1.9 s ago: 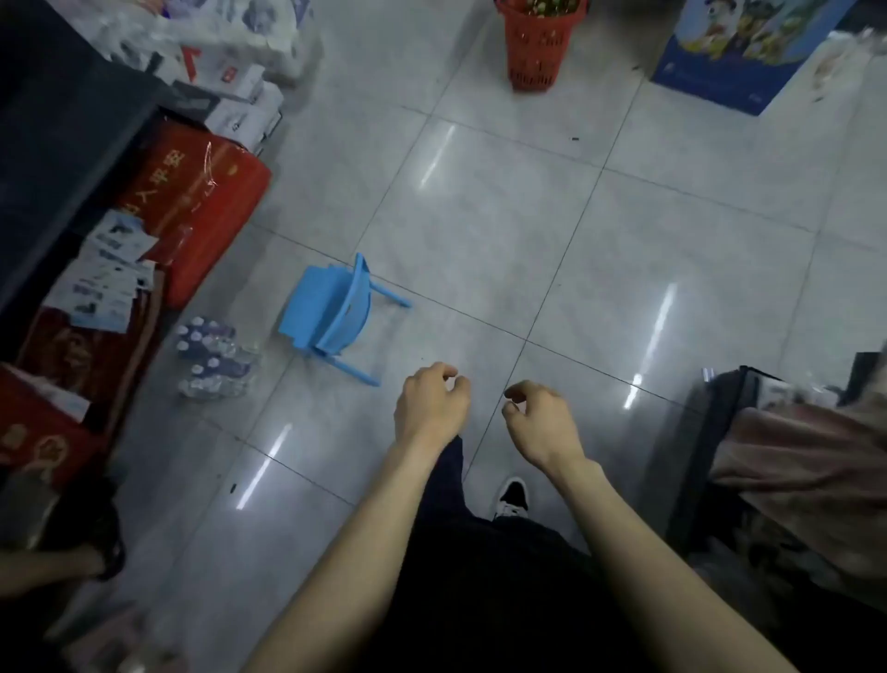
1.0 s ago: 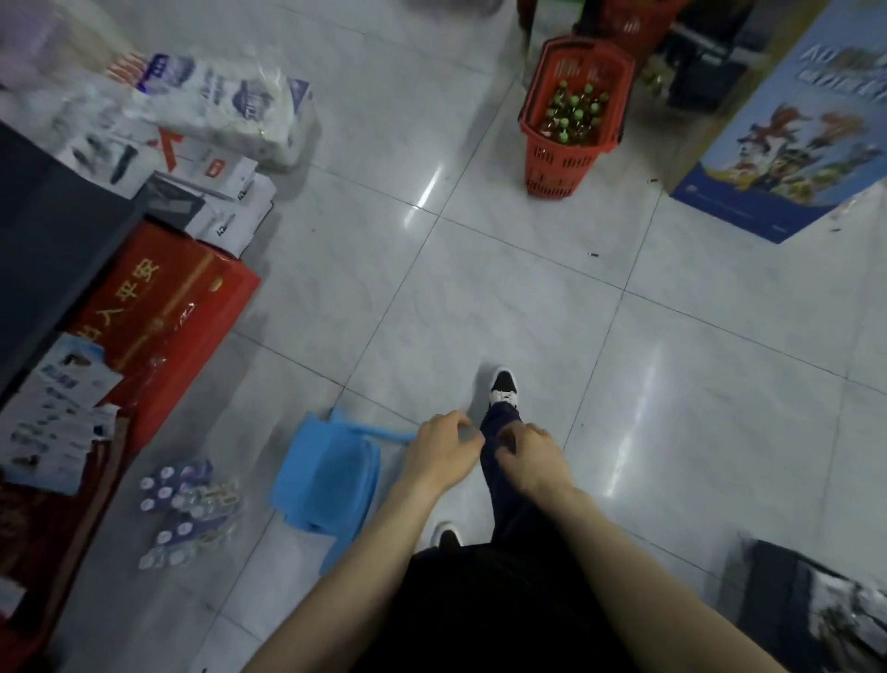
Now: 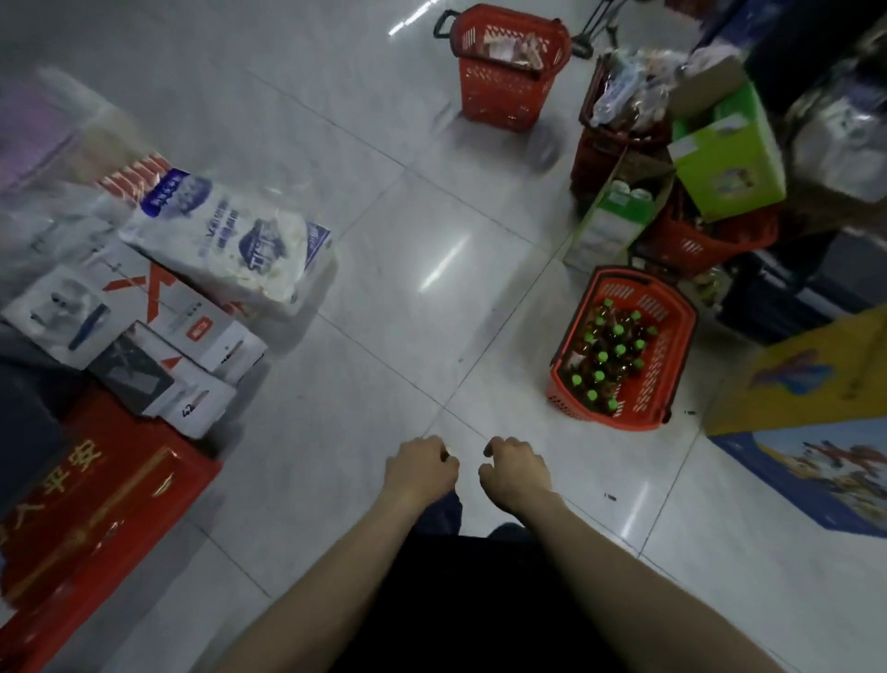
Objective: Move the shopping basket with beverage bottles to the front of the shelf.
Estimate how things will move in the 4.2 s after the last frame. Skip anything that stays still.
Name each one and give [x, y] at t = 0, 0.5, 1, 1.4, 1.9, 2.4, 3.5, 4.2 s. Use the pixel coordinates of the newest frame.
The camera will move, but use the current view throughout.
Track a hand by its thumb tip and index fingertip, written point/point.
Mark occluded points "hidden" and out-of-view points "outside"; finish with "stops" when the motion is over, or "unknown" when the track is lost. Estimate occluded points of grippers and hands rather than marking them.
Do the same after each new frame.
red shopping basket with black handles: [507, 67] [507, 67] [507, 67] [507, 67] [507, 67] [507, 67] [506, 72] [508, 47]
clear beverage bottle with cream label: hidden hidden [501, 48] [501, 48] [501, 48] [501, 48] [501, 48] [503, 18]
clear beverage bottle with cream label: hidden hidden [517, 63] [517, 63] [517, 63] [517, 63] [517, 63] [523, 37]
clear beverage bottle with cream label: hidden hidden [483, 59] [483, 59] [483, 59] [483, 59] [483, 59] [484, 33]
clear beverage bottle with cream label: hidden hidden hidden hidden hidden [514, 75] [514, 75] [519, 49]
left hand: [450, 454]/[443, 457] [452, 234]/[444, 243] [460, 86]/[455, 102] [450, 9]/[447, 20] outside outside [468, 19]/[461, 29] outside/[460, 3]
right hand: [490, 465]/[491, 452] [494, 248]/[495, 252] [489, 110]/[489, 118] [492, 27]/[494, 39] outside outside [558, 53]/[564, 68] [566, 15]/[570, 37]

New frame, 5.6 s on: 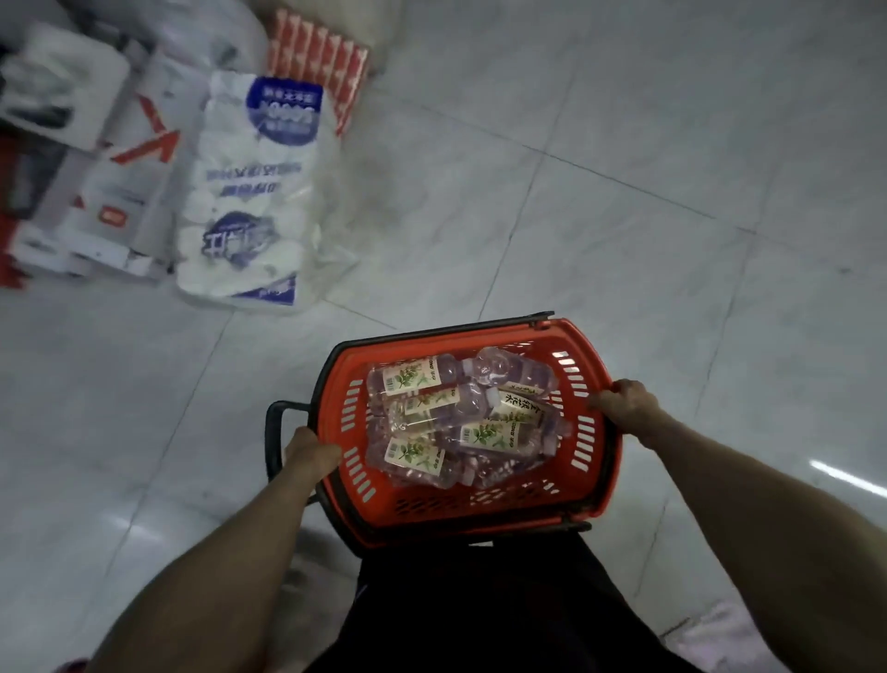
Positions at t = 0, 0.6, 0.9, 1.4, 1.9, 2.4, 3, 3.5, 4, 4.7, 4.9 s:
red shopping basket with black handles: [464, 432] [361, 418] [323, 403] [217, 428] [48, 480] outside outside outside outside outside outside
clear beverage bottle with cream label: [441, 407] [332, 426] [297, 419] [202, 448] [51, 498] outside outside outside outside outside outside
clear beverage bottle with cream label: [496, 437] [398, 397] [355, 374] [253, 392] [111, 442] outside outside outside outside outside outside
clear beverage bottle with cream label: [419, 459] [367, 474] [346, 458] [262, 477] [113, 530] outside outside outside outside outside outside
clear beverage bottle with cream label: [502, 469] [425, 413] [388, 379] [288, 395] [147, 448] outside outside outside outside outside outside
left hand: [338, 460]/[338, 449] [307, 521]/[290, 533] [299, 534]/[292, 548] [212, 564]/[210, 576] [13, 621]/[15, 640] outside outside outside outside outside outside
right hand: [578, 401]/[595, 399] [404, 316]/[421, 293] [337, 281]/[349, 272] [213, 296]/[220, 284] [82, 342]/[89, 326] outside outside outside outside outside outside

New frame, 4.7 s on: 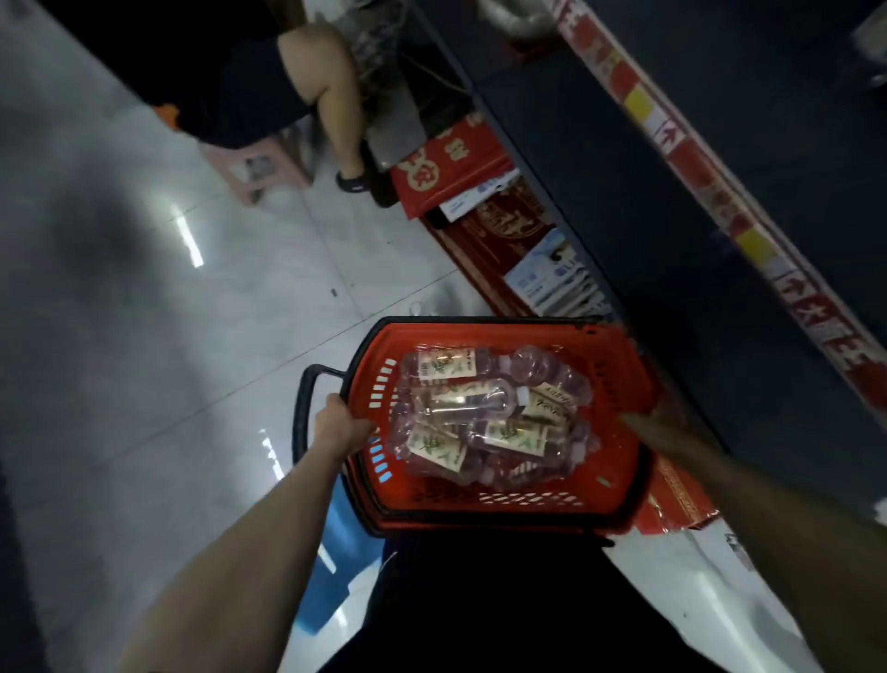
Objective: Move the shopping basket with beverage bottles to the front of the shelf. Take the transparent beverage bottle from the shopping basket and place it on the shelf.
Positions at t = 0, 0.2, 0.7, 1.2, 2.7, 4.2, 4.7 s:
red shopping basket with black handles: [496, 426] [487, 395] [512, 430] [526, 464] [550, 430] [523, 437] [523, 437]
clear beverage bottle with cream label: [466, 400] [466, 364] [506, 396] [530, 431] [549, 406] [534, 405] [522, 403]
clear beverage bottle with cream label: [523, 440] [509, 416] [517, 461] [528, 491] [548, 451] [534, 454] [534, 454]
clear beverage bottle with cream label: [441, 451] [429, 407] [454, 415] [480, 439] [509, 408] [490, 410] [490, 410]
clear beverage bottle with cream label: [524, 472] [502, 446] [499, 482] [509, 507] [536, 463] [512, 466] [512, 466]
left hand: [375, 426]/[349, 413] [376, 367]/[356, 353] [422, 356]/[417, 345] [464, 382]/[465, 376] [516, 363]/[492, 348] [523, 413]/[547, 399] [509, 405]/[538, 384]
right hand: [602, 416]/[628, 404] [601, 421]/[623, 427] [604, 496]/[614, 523] [597, 544]/[609, 561] [596, 487]/[615, 495] [539, 430]/[552, 423] [541, 451]/[553, 446]

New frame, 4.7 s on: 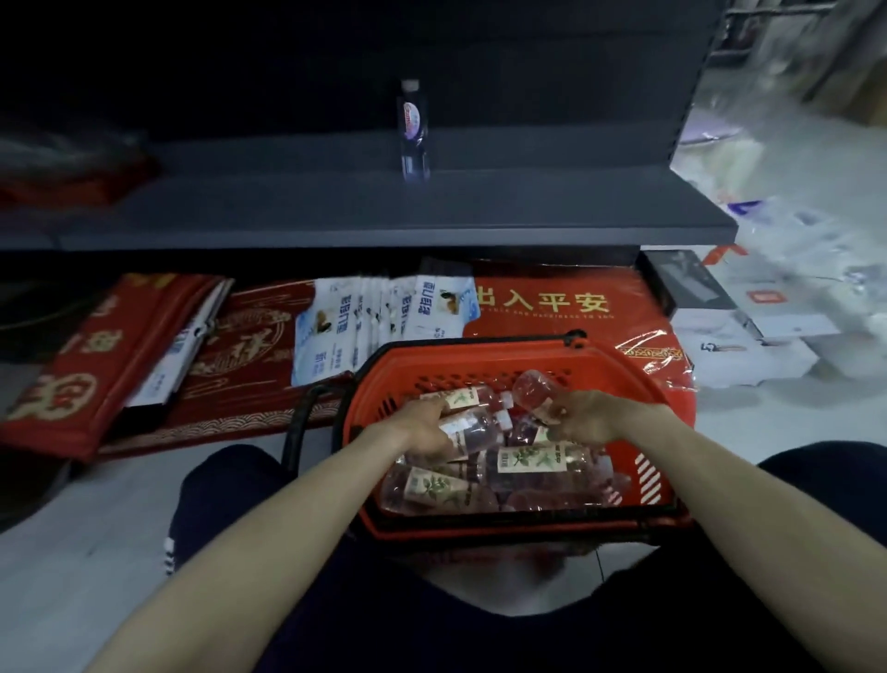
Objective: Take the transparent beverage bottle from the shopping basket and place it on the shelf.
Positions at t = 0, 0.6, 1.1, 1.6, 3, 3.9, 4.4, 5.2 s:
clear beverage bottle with cream label: [457, 433] [459, 435] [452, 436] [455, 425] outside outside outside outside
clear beverage bottle with cream label: [543, 463] [542, 462] [519, 441] [514, 434] outside outside outside outside
left hand: [450, 450]/[445, 398] [450, 448]/[447, 414] [452, 462]/[457, 410] [467, 443]/[451, 399] outside outside outside outside
right hand: [542, 429]/[541, 417] [545, 460]/[569, 469] [522, 379]/[522, 382] [494, 436]/[522, 398] outside outside outside outside

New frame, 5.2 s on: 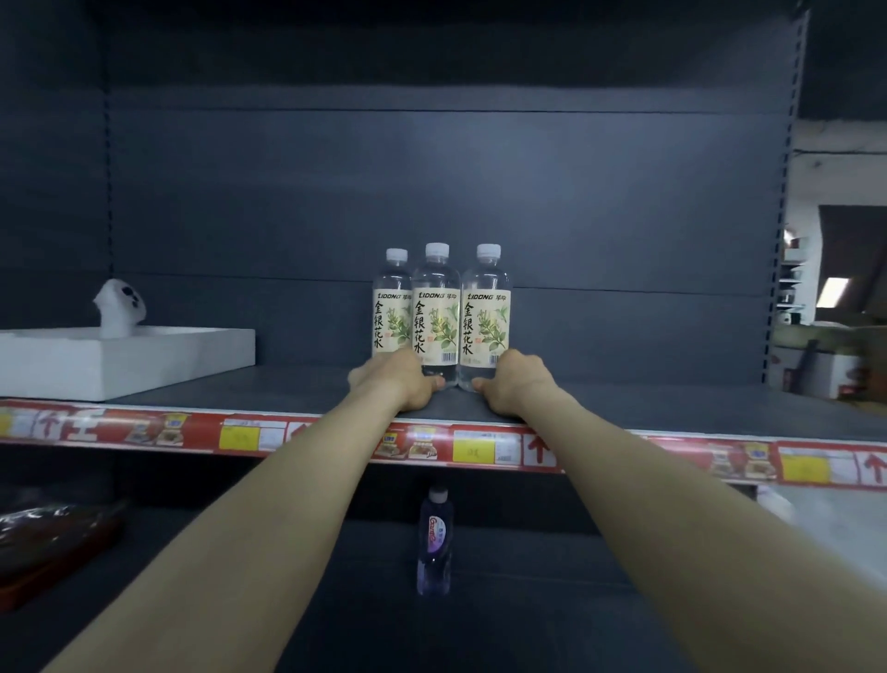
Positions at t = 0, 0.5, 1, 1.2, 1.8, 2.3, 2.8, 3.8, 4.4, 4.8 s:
clear beverage bottle with cream label: [486, 319] [489, 315] [618, 240] stops
left hand: [448, 376]/[420, 369] [448, 375]/[421, 381] [497, 429]/[499, 415] [539, 654]/[543, 611] outside unknown
right hand: [471, 379]/[499, 376] [468, 384]/[497, 383] [547, 436]/[539, 415] outside/[549, 612] outside unknown

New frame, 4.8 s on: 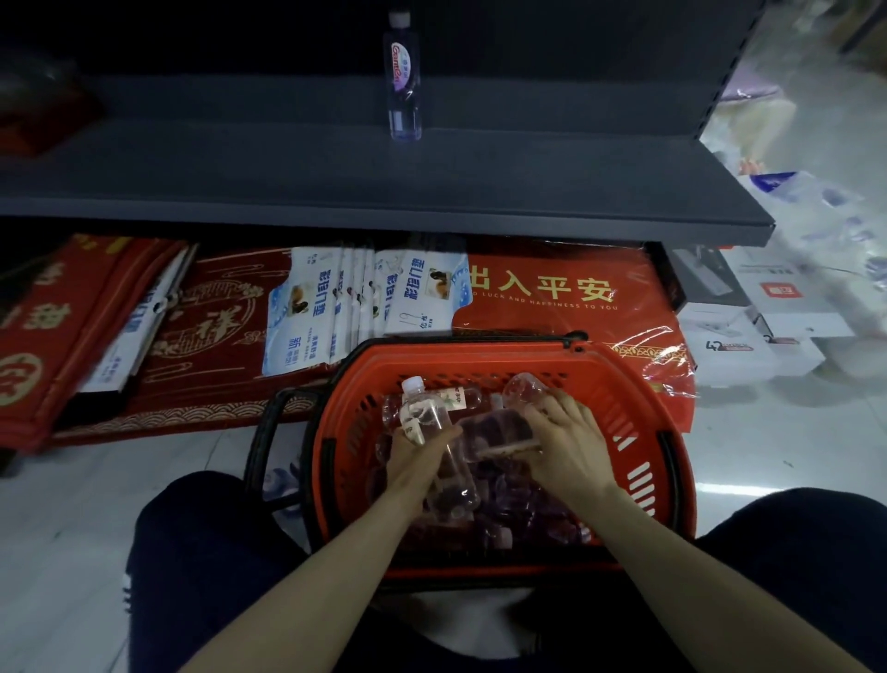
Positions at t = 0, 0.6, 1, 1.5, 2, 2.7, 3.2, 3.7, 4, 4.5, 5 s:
clear beverage bottle with cream label: [437, 448] [411, 377] [404, 106] outside outside outside outside outside outside outside outside
clear beverage bottle with cream label: [506, 430] [486, 361] [500, 63] outside outside outside outside outside outside outside outside
left hand: [464, 424]/[439, 427] [457, 357]/[440, 351] [434, 167]/[427, 114] outside outside outside outside outside outside outside outside
right hand: [525, 456]/[517, 401] [485, 390]/[498, 381] [506, 117]/[493, 141] outside outside outside outside outside outside outside outside

